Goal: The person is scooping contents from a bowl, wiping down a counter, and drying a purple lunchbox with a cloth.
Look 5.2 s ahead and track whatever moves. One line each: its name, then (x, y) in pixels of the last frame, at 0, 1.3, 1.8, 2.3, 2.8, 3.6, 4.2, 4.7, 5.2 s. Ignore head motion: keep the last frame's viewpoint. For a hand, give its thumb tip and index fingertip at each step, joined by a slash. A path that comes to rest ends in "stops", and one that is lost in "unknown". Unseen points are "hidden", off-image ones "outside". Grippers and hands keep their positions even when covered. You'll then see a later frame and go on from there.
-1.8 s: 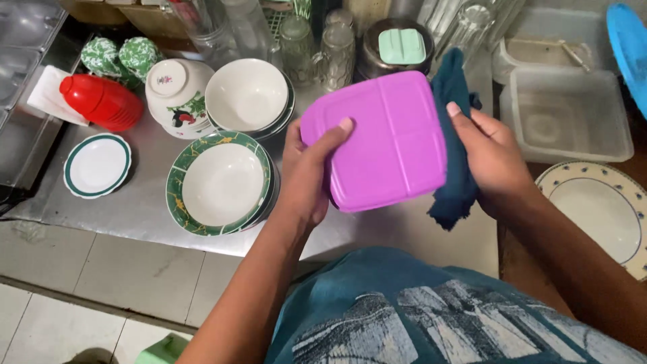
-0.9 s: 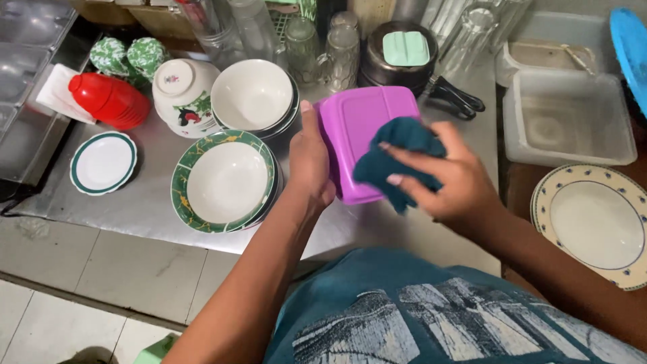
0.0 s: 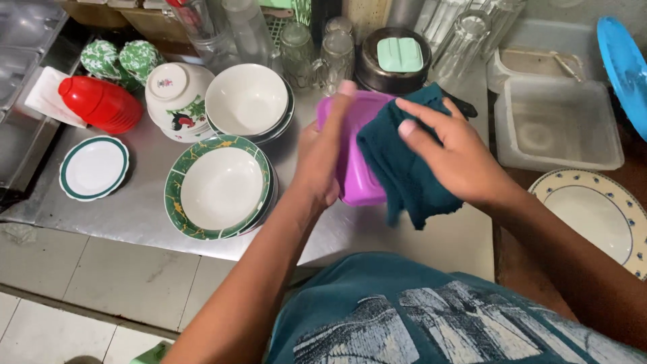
purple lunchbox: (360, 148) (351, 102) (363, 91) (390, 162) (382, 155) (360, 123) (364, 136) (383, 125) (379, 128)
dark teal cloth: (409, 162) (385, 152) (378, 166) (404, 140) (412, 142) (404, 180) (409, 190) (424, 182) (426, 190)
left hand: (341, 88)/(367, 103) (324, 95)/(373, 95) (338, 91)/(379, 98) (375, 106)/(396, 124) (375, 102)/(405, 117) (390, 92)/(412, 133) (420, 158)/(395, 172) (376, 183)/(394, 158) (348, 182)/(373, 165)
right hand: (403, 139)/(396, 106) (378, 148)/(370, 97) (368, 150)/(374, 94) (398, 102)/(407, 51) (410, 95)/(396, 74) (408, 125)/(400, 96) (416, 128)/(395, 123) (449, 117)/(407, 120) (435, 131)/(406, 136)

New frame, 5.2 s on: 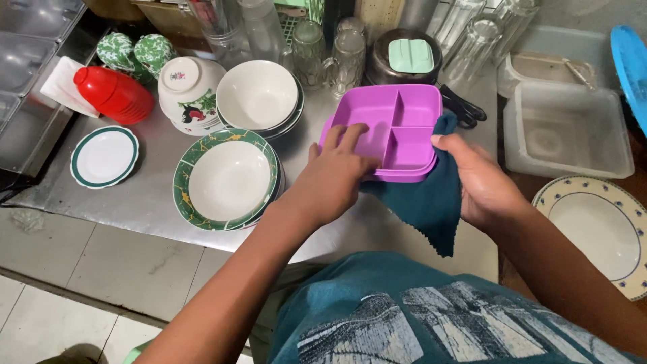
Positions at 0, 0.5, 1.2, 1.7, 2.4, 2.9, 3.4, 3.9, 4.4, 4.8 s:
purple lunchbox: (384, 131) (385, 129) (386, 109) (380, 101) (377, 101) (391, 117) (401, 108) (406, 95) (381, 116) (399, 135)
dark teal cloth: (430, 194) (434, 195) (429, 134) (427, 138) (431, 137) (410, 153) (393, 192) (380, 180) (467, 104) (427, 155)
left hand: (352, 184)/(377, 168) (340, 126)/(355, 125) (380, 153)/(372, 105) (368, 151)/(369, 103) (371, 148)/(364, 102) (374, 153)/(377, 94) (392, 139)/(375, 103) (385, 109)/(385, 105) (359, 130)/(333, 90) (382, 149)/(384, 90)
right hand: (440, 135)/(411, 139) (444, 130)/(427, 130) (422, 115)/(415, 120) (424, 119)/(412, 109) (445, 106)/(417, 97) (405, 176)/(402, 138) (394, 186)/(385, 175) (380, 198)/(380, 163) (465, 101)/(488, 76) (440, 158)/(429, 124)

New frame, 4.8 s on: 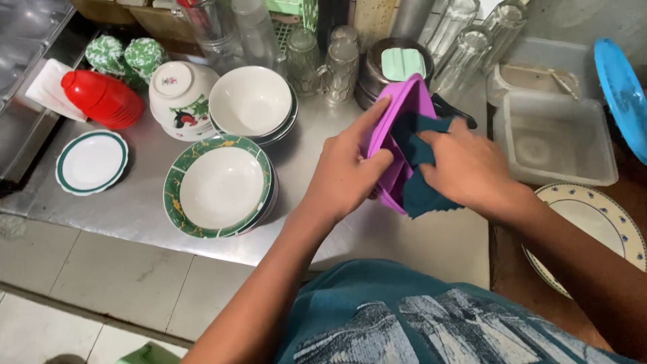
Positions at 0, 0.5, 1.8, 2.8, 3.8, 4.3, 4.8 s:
purple lunchbox: (397, 142) (388, 170) (390, 134) (389, 206) (416, 126) (408, 133) (357, 117)
dark teal cloth: (423, 162) (426, 171) (441, 180) (452, 170) (470, 140) (496, 111) (394, 145)
left hand: (380, 155)/(383, 97) (361, 165)/(373, 114) (346, 134)/(359, 97) (372, 166)/(397, 146) (367, 130)/(383, 92) (349, 127)/(374, 125) (349, 94)/(396, 103)
right hand: (435, 165)/(425, 131) (416, 148)/(409, 160) (436, 150)/(426, 135) (439, 154)/(434, 142) (490, 112)/(461, 106) (517, 97)/(491, 87) (399, 172)/(394, 113)

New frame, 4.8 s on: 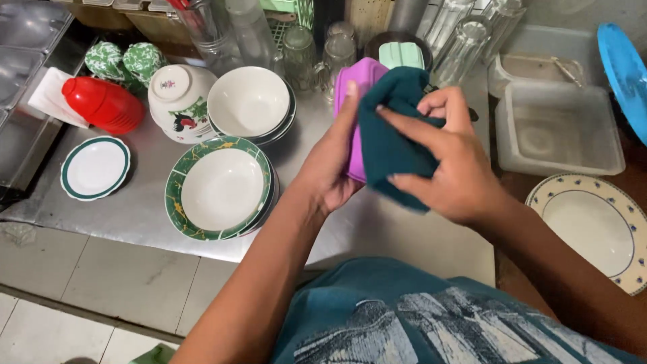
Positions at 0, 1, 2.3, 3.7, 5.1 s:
purple lunchbox: (358, 111) (395, 141) (361, 104) (387, 101) (385, 174)
dark teal cloth: (396, 140) (445, 139) (436, 156) (435, 156) (445, 216)
left hand: (348, 88)/(397, 96) (377, 94)/(407, 152) (285, 91)/(333, 76) (457, 114)/(413, 97) (388, 190)/(366, 134)
right hand: (402, 167)/(396, 106) (449, 118)/(443, 101) (444, 120)/(437, 121) (429, 101)/(421, 88) (428, 193)/(421, 185)

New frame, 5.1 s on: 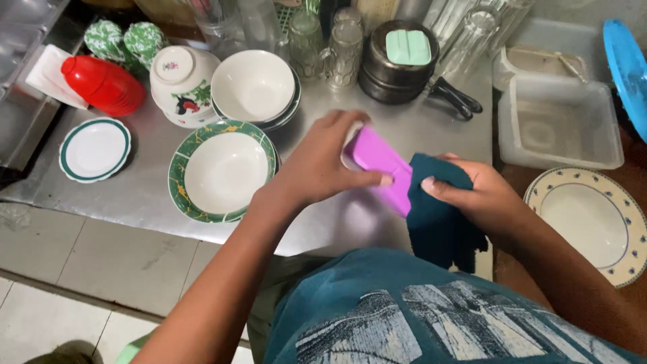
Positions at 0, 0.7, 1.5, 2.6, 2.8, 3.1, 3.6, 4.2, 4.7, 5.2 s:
purple lunchbox: (382, 170) (346, 156) (322, 127) (339, 127) (349, 135) (360, 139) (353, 102) (399, 129) (381, 119) (351, 153)
dark teal cloth: (441, 212) (388, 206) (344, 185) (386, 166) (401, 142) (424, 136) (431, 131) (445, 102) (434, 109) (378, 174)
left hand: (385, 186)/(363, 128) (333, 135)/(308, 140) (325, 113)/(313, 95) (347, 102)/(317, 80) (358, 115)/(326, 82) (376, 135)/(339, 56) (371, 139)/(337, 19) (392, 198)/(368, 35) (378, 194)/(345, 84) (332, 106)/(387, 159)
right hand: (425, 189)/(417, 181) (384, 180)/(381, 185) (349, 143)/(348, 157) (379, 114)/(370, 127) (399, 75)/(381, 100) (410, 64)/(391, 86) (416, 57)/(397, 86) (424, 45)/(400, 68) (437, 41)/(418, 57) (369, 158)/(362, 141)

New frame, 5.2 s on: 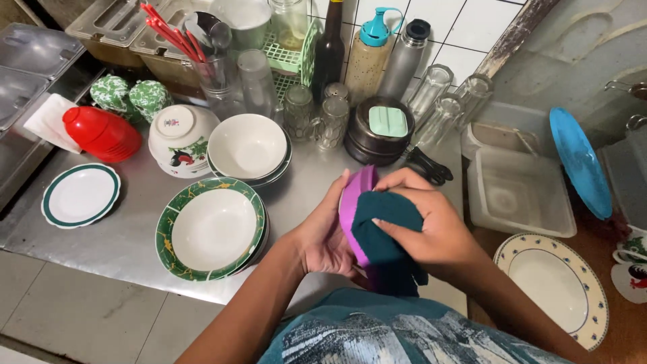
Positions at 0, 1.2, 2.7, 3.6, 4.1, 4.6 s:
purple lunchbox: (358, 214) (376, 182) (338, 157) (373, 137) (374, 128) (367, 134)
dark teal cloth: (388, 238) (422, 215) (438, 166) (398, 150) (387, 149) (372, 161)
left hand: (344, 171)/(390, 222) (384, 231)/(346, 131) (266, 132)/(335, 120) (319, 107)/(379, 97) (317, 99)/(378, 94) (318, 101)/(382, 106)
right hand: (381, 222)/(373, 206) (417, 167)/(401, 172) (474, 133)/(437, 133) (397, 175)/(400, 145) (392, 176)/(385, 138) (373, 186)/(361, 147)

